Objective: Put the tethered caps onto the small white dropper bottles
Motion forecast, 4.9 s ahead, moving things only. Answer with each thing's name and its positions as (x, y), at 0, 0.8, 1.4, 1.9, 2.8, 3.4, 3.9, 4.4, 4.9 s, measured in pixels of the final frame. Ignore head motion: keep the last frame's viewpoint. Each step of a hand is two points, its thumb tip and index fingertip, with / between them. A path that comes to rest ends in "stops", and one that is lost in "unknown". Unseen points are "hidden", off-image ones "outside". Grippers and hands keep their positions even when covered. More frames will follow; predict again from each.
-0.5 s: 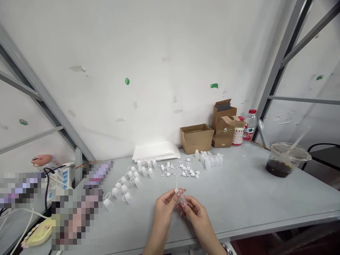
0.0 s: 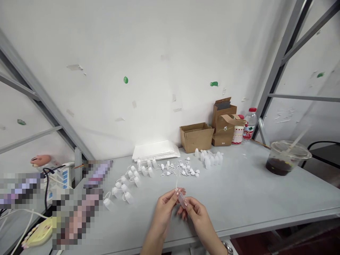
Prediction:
small translucent dropper bottle: (182, 200) (182, 200) (183, 199) (181, 201) (180, 202) (181, 201) (183, 200) (183, 200) (172, 198)
thin white tether strap: (177, 184) (176, 185) (175, 184) (173, 187) (170, 187) (170, 187) (173, 187) (174, 187) (167, 184)
left hand: (179, 191)/(184, 190) (179, 193)/(183, 190) (179, 191)/(183, 189) (178, 190)/(183, 190) (178, 192)/(181, 190) (177, 192)/(182, 191) (182, 196)/(184, 189) (182, 197)/(184, 189) (177, 197)/(175, 189)
right hand: (183, 199)/(179, 207) (183, 200)/(181, 208) (185, 199)/(182, 209) (182, 201)/(179, 205) (178, 206)/(176, 204) (184, 201)/(180, 210) (185, 199)/(182, 211) (185, 199)/(180, 210) (197, 175)/(197, 172)

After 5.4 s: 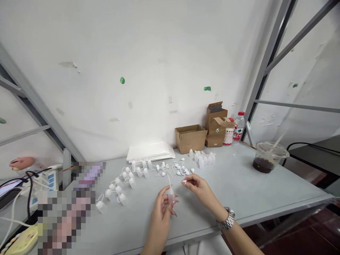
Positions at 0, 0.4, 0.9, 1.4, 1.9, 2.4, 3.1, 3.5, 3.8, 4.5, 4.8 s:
small translucent dropper bottle: (171, 197) (177, 202) (179, 208) (177, 207) (176, 205) (175, 207) (170, 197) (174, 199) stops
thin white tether strap: (169, 181) (180, 185) (186, 191) (184, 192) (183, 191) (184, 195) (176, 182) (183, 190) (185, 191) (186, 195) (185, 196)
white needle-tip cap: (185, 182) (180, 194) (182, 202) (181, 201) (181, 200) (182, 206) (172, 191) (178, 194) stops
left hand: (173, 199)/(169, 186) (176, 202)/(170, 186) (178, 209)/(173, 185) (173, 210)/(169, 184) (171, 209)/(169, 184) (169, 211)/(174, 186) (167, 201)/(171, 190) (171, 204)/(176, 192) (171, 204)/(175, 192) (173, 205)/(177, 193) (173, 205)/(177, 193)
right hand: (183, 180)/(184, 182) (179, 194)/(179, 192) (183, 204)/(181, 203) (184, 200)/(182, 203) (185, 197)/(183, 202) (184, 203)/(186, 210) (195, 178)/(189, 179) (187, 180)/(183, 179) (186, 180)/(184, 186) (185, 183)/(184, 192) (184, 185)/(182, 193)

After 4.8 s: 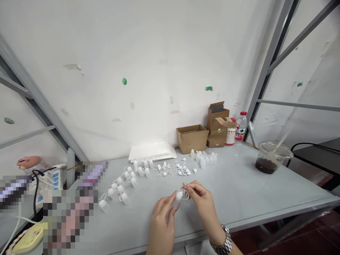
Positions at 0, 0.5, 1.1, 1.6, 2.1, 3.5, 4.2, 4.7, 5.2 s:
small translucent dropper bottle: (176, 200) (178, 201) (166, 194) (140, 183) stops
thin white tether strap: (186, 196) (186, 198) (175, 186) (144, 178) hidden hidden hidden hidden hidden
white needle-tip cap: (180, 195) (181, 195) (169, 188) (139, 180) stops
small translucent dropper bottle: hidden hidden hidden hidden hidden (184, 192) (182, 184) (181, 202) (180, 202)
left hand: (175, 205)/(178, 193) (177, 205)/(180, 193) (167, 202)/(161, 188) (155, 212)/(158, 205) (161, 209)/(164, 206) (171, 176)/(173, 175) (172, 175)/(172, 175) (172, 176)/(172, 175) (171, 175)/(171, 171)
right hand: (185, 185)/(184, 193) (183, 187)/(182, 195) (167, 192)/(168, 195) (140, 184)/(139, 184) (176, 175)/(177, 169) (182, 193)/(183, 191) (179, 188)/(180, 186) (177, 205)/(176, 204) (177, 204)/(176, 205)

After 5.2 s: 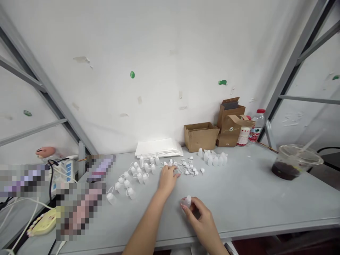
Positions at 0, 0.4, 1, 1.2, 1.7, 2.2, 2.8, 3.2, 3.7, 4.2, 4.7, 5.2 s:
thin white tether strap: hidden (174, 168) (169, 164) (169, 164) (168, 164) (171, 164) (169, 164) (168, 165) (167, 166) (167, 165) (176, 180) (175, 186)
tangled bunch of white tethers and caps: (173, 165) (174, 168) (171, 171) (171, 172) (170, 176) (170, 177) (169, 176) (169, 177) (169, 177) (169, 179) hidden hidden
left hand: (177, 173)/(178, 169) (176, 169)/(178, 169) (172, 160)/(171, 161) (169, 158)/(168, 160) (168, 159)/(165, 158) (174, 162)/(172, 160) (171, 160)/(169, 158) (171, 161)/(168, 158) (170, 160)/(167, 158) (170, 159)/(166, 157) (174, 173)/(171, 172) (174, 179)/(170, 177)

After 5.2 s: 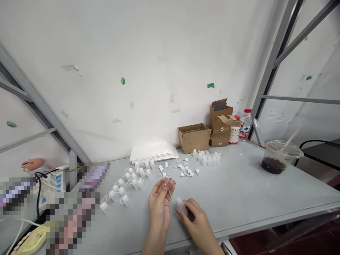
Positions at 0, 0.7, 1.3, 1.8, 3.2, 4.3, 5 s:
thin white tether strap: (169, 189) (181, 186) (176, 187) (173, 189) (173, 188) (172, 186) (175, 184)
left hand: (168, 182)/(165, 180) (185, 197)/(182, 190) (182, 194)/(186, 194) (181, 195)/(186, 195) (179, 192)/(184, 190) (182, 192)/(187, 195) (180, 191)/(186, 190)
right hand: (178, 209)/(177, 209) (180, 207)/(179, 205) (185, 206)/(181, 214) (186, 201)/(181, 207) (186, 201)/(182, 209) stops

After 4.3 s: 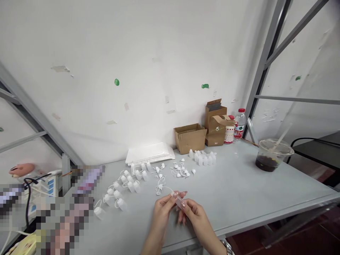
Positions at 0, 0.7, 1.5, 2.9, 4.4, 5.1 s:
thin white tether strap: (167, 188) (170, 186) (167, 189) (169, 188) (179, 187) (181, 189)
left hand: (177, 193)/(183, 195) (176, 192)/(182, 191) (177, 195)/(180, 190) (177, 193)/(183, 190) (182, 205)/(176, 208) (176, 205)/(165, 186)
right hand: (182, 201)/(178, 209) (183, 199)/(180, 209) (184, 198)/(179, 205) (187, 198)/(181, 211) (180, 192)/(178, 192) (180, 199)/(178, 195)

